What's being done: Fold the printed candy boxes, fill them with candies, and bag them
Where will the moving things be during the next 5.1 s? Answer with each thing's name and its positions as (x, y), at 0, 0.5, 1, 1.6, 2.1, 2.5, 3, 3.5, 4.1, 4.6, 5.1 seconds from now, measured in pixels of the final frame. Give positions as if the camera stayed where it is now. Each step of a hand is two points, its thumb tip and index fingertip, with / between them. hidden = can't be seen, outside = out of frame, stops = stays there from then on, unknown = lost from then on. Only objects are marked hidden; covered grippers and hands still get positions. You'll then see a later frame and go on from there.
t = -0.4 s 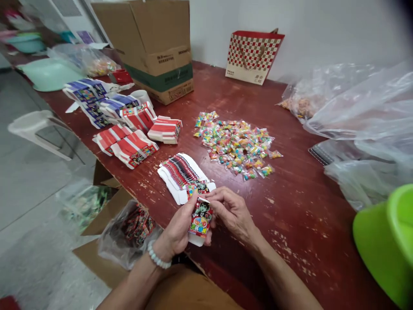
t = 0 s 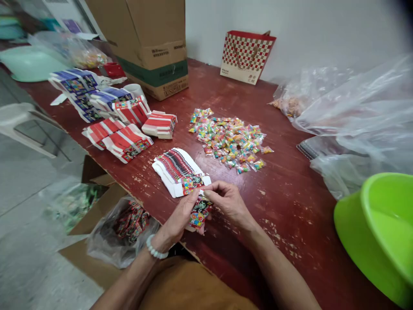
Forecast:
colorful printed candy box: (199, 213) (212, 233) (164, 277) (209, 221) (211, 228) (208, 223) (206, 225) (200, 226) (201, 228) (201, 230) (197, 232)
small clear packet of colorful candies: (257, 165) (257, 165) (258, 171) (223, 202) hidden hidden hidden hidden hidden hidden hidden
left hand: (201, 189)/(212, 190) (214, 214)/(219, 208) (169, 275)/(174, 260) (209, 227)/(208, 206) (222, 224)/(220, 209) (214, 206)/(220, 205) (211, 204)/(215, 201) (206, 197)/(216, 192) (208, 204)/(214, 199) (200, 197)/(216, 201) (203, 201)/(216, 204)
right hand: (203, 190)/(202, 194) (243, 178)/(240, 173) (258, 167)/(259, 169) (224, 199)/(225, 197) (218, 207)/(215, 216) (213, 212)/(217, 193) (209, 210)/(212, 208) (208, 216)/(207, 216) (209, 210)/(208, 212) (205, 215)/(204, 214) (203, 215)/(197, 217)

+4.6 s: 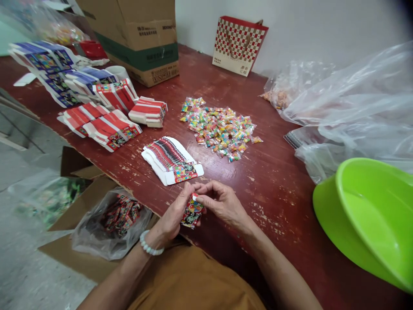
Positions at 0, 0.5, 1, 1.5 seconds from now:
left hand: (192, 181)/(208, 185) (194, 185)/(207, 189) (179, 183)/(195, 184) (112, 203)/(110, 195)
right hand: (197, 197)/(196, 197) (194, 198)/(189, 200) (183, 224)/(179, 191) (187, 181)/(192, 162)

